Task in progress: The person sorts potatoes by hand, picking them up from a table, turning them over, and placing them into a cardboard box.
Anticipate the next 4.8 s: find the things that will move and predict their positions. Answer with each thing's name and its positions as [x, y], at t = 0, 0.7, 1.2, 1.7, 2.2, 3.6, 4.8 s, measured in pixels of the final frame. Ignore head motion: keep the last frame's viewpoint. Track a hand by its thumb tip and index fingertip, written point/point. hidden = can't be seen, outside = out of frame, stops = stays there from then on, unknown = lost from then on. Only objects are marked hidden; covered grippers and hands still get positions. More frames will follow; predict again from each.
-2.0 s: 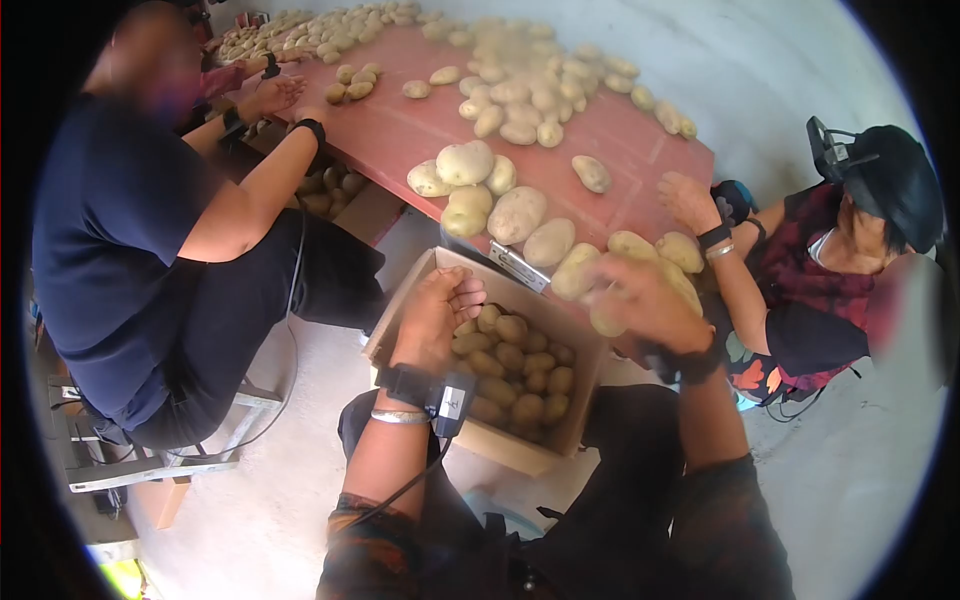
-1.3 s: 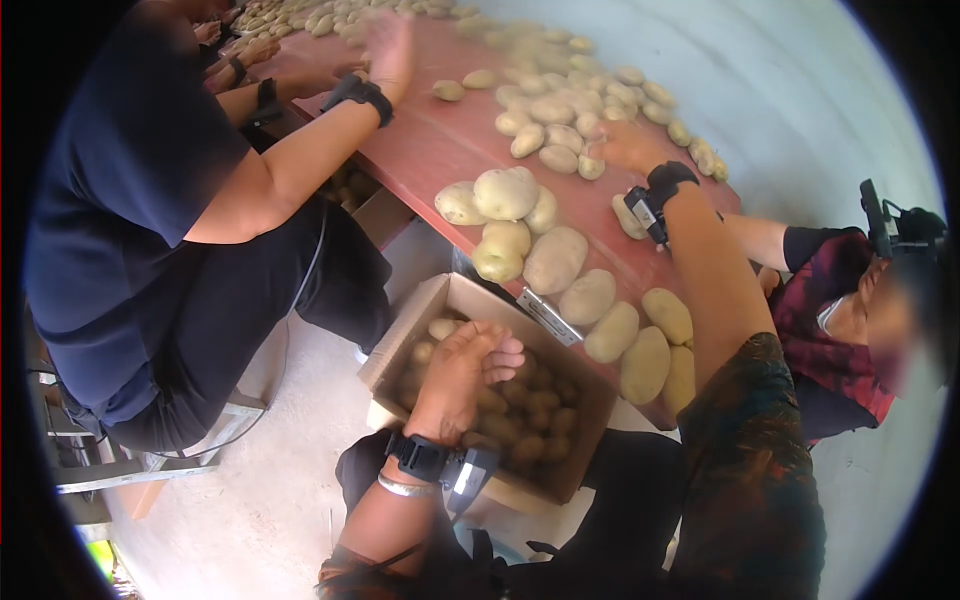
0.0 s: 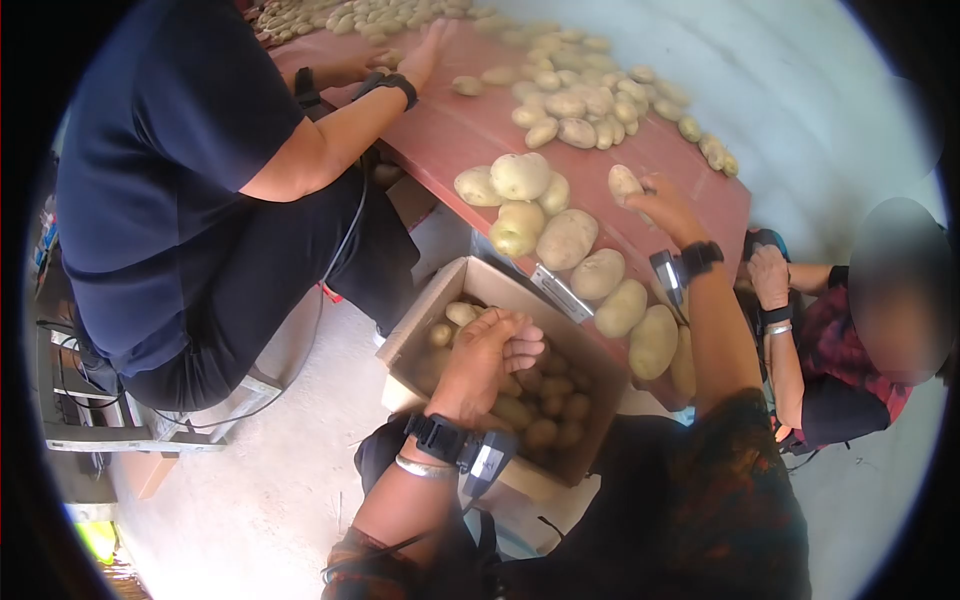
oblong tan potato: [626, 186] [614, 349] [612, 364] [630, 366] hidden hidden hidden
smooth pale oval potato: hidden [555, 369] [571, 390] [520, 339] [539, 350] hidden hidden
large yellow oval potato: [677, 295] [677, 295] [677, 295] [677, 295] [677, 295] [677, 295] [607, 331]
left hand: [516, 315]/[528, 319] [547, 330]/[560, 335] [573, 347]/[584, 351] [498, 303]/[530, 313] [523, 312]/[545, 318] [497, 298]/[506, 308] [595, 336]/[605, 343]
right hand: [625, 204]/[631, 192] [617, 388]/[619, 335] [618, 391]/[626, 346] [658, 357]/[636, 346] [560, 390]/[567, 359] [571, 435]/[575, 416] [650, 362]/[641, 300]

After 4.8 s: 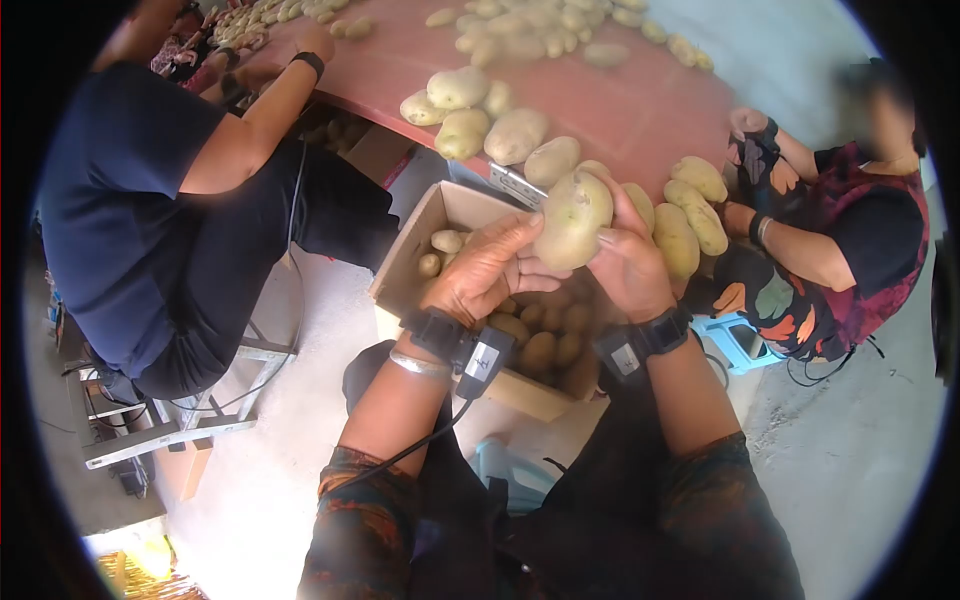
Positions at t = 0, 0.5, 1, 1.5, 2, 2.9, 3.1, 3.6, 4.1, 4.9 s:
large yellow oval potato: [573, 219] [559, 230] [582, 226] [584, 234] [572, 246] [574, 289] [561, 291] hidden hidden hidden
beige oval potato: [552, 160] [552, 160] [552, 160] [552, 160] [552, 160] [552, 160] [552, 160] [552, 160] [552, 160] [553, 126]
left hand: [536, 214]/[558, 224] [533, 219]/[538, 214] [536, 241]/[548, 226] [546, 255]/[554, 238] [535, 240]/[540, 239] [436, 182]/[447, 187] [427, 179]/[440, 183] [439, 185]/[452, 191] [437, 179]/[449, 184] [412, 174]/[431, 180]
right hand: [601, 230]/[584, 169] [566, 241]/[570, 189] [624, 224]/[592, 210] [636, 232]/[597, 226] [605, 241]/[589, 224] [575, 303]/[578, 264] [563, 296]/[572, 260] [581, 259]/[586, 240] [560, 199]/[566, 149] [545, 140]/[545, 109]

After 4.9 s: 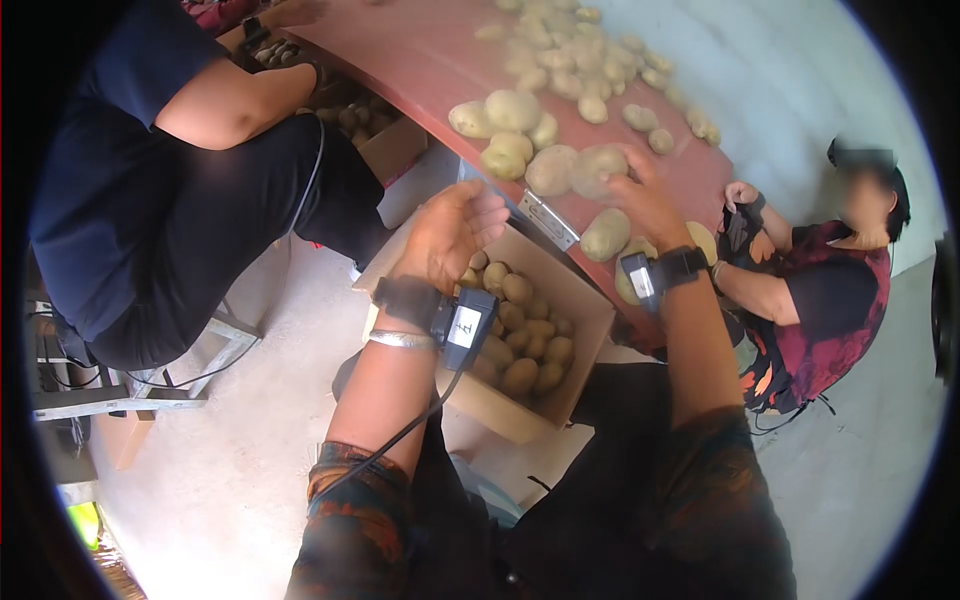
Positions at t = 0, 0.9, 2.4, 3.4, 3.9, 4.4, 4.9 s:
beige oval potato: [598, 169] [537, 227] hidden hidden hidden hidden hidden
large pinkish potato: [552, 169] [552, 169] [594, 160] [523, 239] hidden hidden hidden
pale yellow spotted potato: [543, 130] [543, 130] [543, 130] [543, 130] [543, 130] [560, 141] [541, 156]
left hand: [474, 177]/[486, 188] [470, 182]/[484, 188] [461, 174]/[475, 183] [437, 169]/[439, 178] [431, 168]/[440, 180] [447, 165]/[455, 176] [486, 171]/[498, 181]
right hand: [598, 180]/[597, 154] [528, 253]/[543, 210] [589, 156]/[607, 141] [514, 259]/[528, 208] [511, 198]/[525, 184] [555, 142]/[551, 118] [560, 158]/[553, 129]

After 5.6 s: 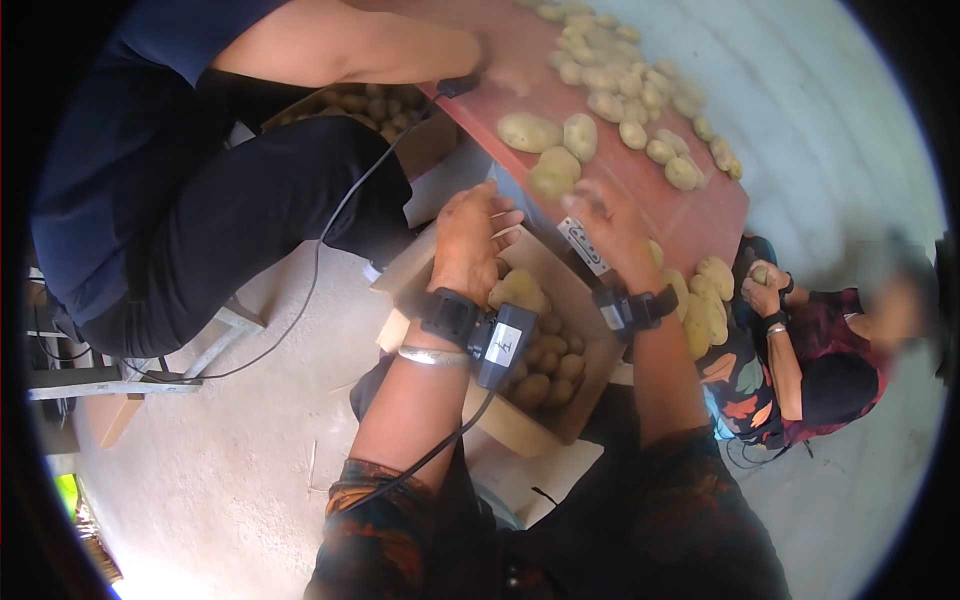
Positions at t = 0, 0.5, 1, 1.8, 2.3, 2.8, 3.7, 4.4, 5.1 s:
plump pale potato: [581, 136] [584, 136] [560, 248] hidden hidden hidden hidden hidden hidden
knobbly yellow-green potato: [555, 172] [555, 172] [555, 172] [543, 176] [513, 284] hidden hidden hidden hidden
oblong blemished potato: [528, 132] [528, 132] [528, 132] [528, 132] [528, 132] [528, 132] [579, 204] [609, 334] hidden
left hand: [489, 183]/[496, 192] [485, 175]/[495, 184] [393, 162]/[406, 165] [381, 160]/[398, 162] [364, 162]/[385, 155] [392, 157]/[411, 159] [424, 151]/[444, 155] [444, 164]/[453, 163] [538, 194]/[542, 204]
right hand: [564, 209]/[568, 194] [568, 136]/[592, 111] [569, 245]/[573, 215] [547, 188]/[541, 151] [526, 286]/[528, 252] [542, 193]/[549, 171] [623, 188]/[599, 167] [634, 322]/[624, 298] [669, 293]/[683, 266]

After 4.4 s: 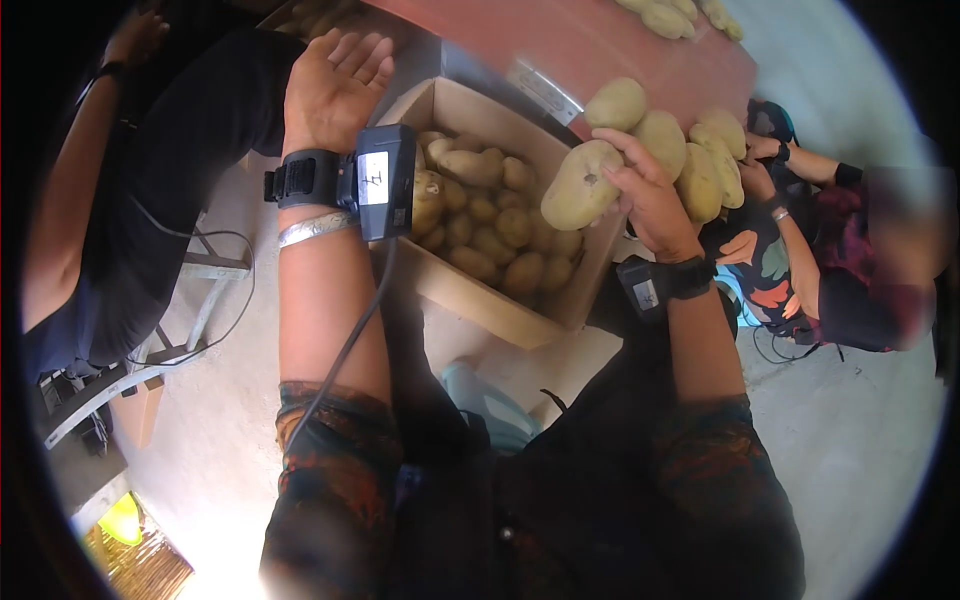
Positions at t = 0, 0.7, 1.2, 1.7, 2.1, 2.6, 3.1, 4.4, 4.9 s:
yellowish oval potato: [615, 105] [615, 105] [616, 82] [610, 73] [617, 88] [543, 166] [553, 199] hidden hidden
left hand: [331, 38]/[354, 37] [448, 33]/[461, 46] [535, 65]/[546, 83] [592, 84]/[581, 52] [590, 87]/[590, 58] [484, 57]/[489, 63] [492, 58]/[502, 66] [475, 53]/[484, 58] [448, 40]/[459, 46]
right hand: [609, 164]/[593, 137] [652, 128]/[663, 92] [620, 108]/[619, 69] [626, 110]/[630, 53] [603, 127]/[619, 55] [552, 203]/[557, 156] [555, 212]/[565, 185] [647, 153]/[673, 124] [629, 158]/[644, 114]

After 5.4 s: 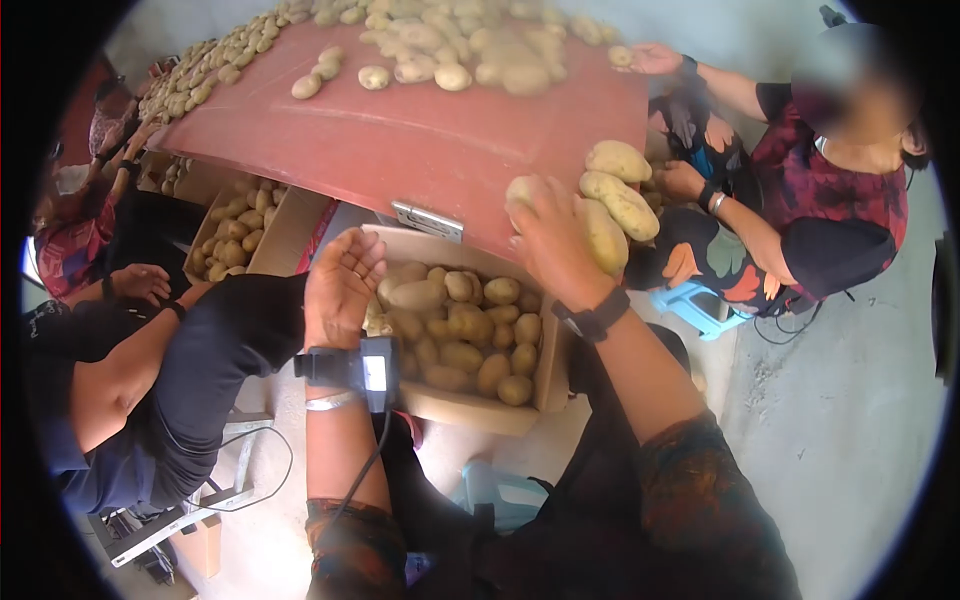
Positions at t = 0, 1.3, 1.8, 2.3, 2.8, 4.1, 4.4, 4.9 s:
long narrow yellow potato: [621, 204] [638, 175] [513, 310] stops
large golden oblong potato: [603, 235] [603, 235] [603, 235] [587, 219] [483, 247] [465, 349] stops
left hand: [344, 235]/[355, 231] [350, 232]/[362, 228] [339, 231]/[355, 226] [360, 231]/[375, 228] [448, 234]/[463, 222] [362, 223]/[385, 229] [372, 235]/[390, 238] [381, 242]/[398, 245]
right hand: [518, 240]/[512, 209] [655, 183]/[647, 167] [523, 323]/[513, 291] [583, 233]/[592, 185] [518, 193]/[481, 208] [474, 224]/[483, 208] [526, 204]/[543, 171] [521, 236]/[533, 182]

